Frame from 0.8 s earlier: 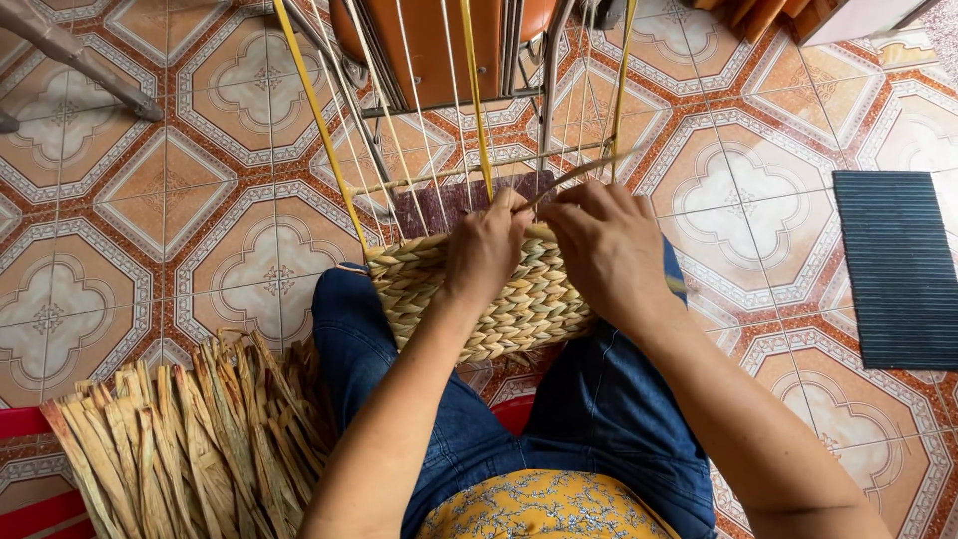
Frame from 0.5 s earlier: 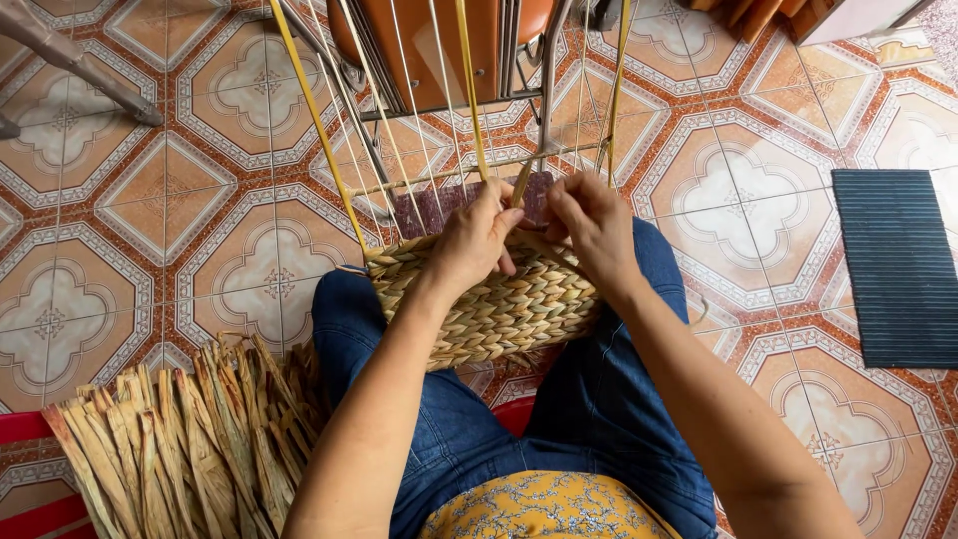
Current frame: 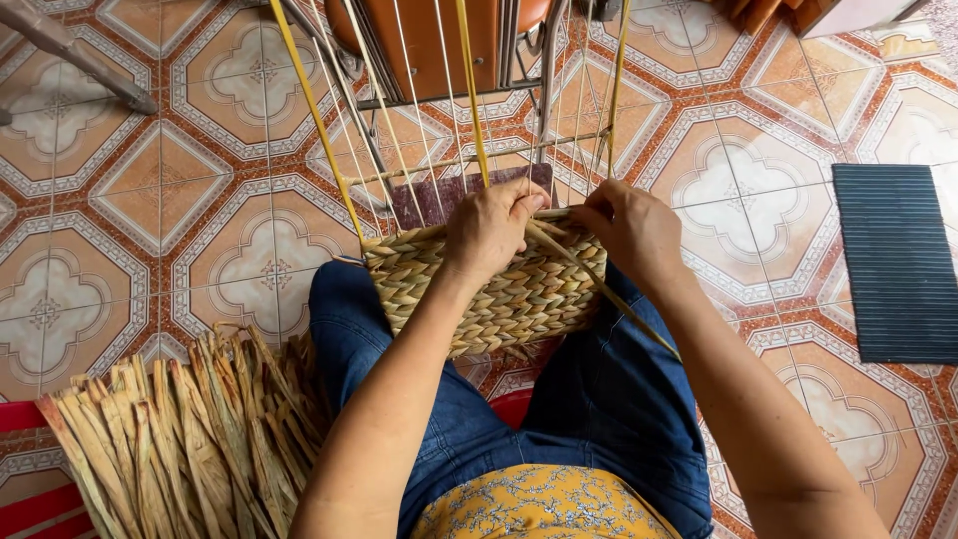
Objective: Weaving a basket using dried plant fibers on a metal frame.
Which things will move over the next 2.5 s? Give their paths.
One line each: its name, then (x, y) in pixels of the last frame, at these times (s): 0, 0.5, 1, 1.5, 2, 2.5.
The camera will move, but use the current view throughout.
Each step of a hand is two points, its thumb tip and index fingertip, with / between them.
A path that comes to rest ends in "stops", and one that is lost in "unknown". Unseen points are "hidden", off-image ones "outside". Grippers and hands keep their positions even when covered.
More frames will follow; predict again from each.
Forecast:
dried fiber weaving strand: (602, 284) (589, 266) (596, 266) (596, 267) (597, 268) (613, 284)
long dried fiber strip: hidden hidden (273, 385) (275, 397) (223, 342) (447, 292)
left hand: (538, 201)/(543, 201) (287, 344)/(268, 349) (272, 383)/(261, 376) (289, 381)/(276, 387) (215, 269)/(196, 272) (551, 222)/(549, 218)
right hand: (575, 213)/(593, 212) (572, 213)/(596, 216) (578, 212)/(602, 214) (578, 213)/(601, 214) (577, 214)/(599, 215) (646, 203)/(626, 195)

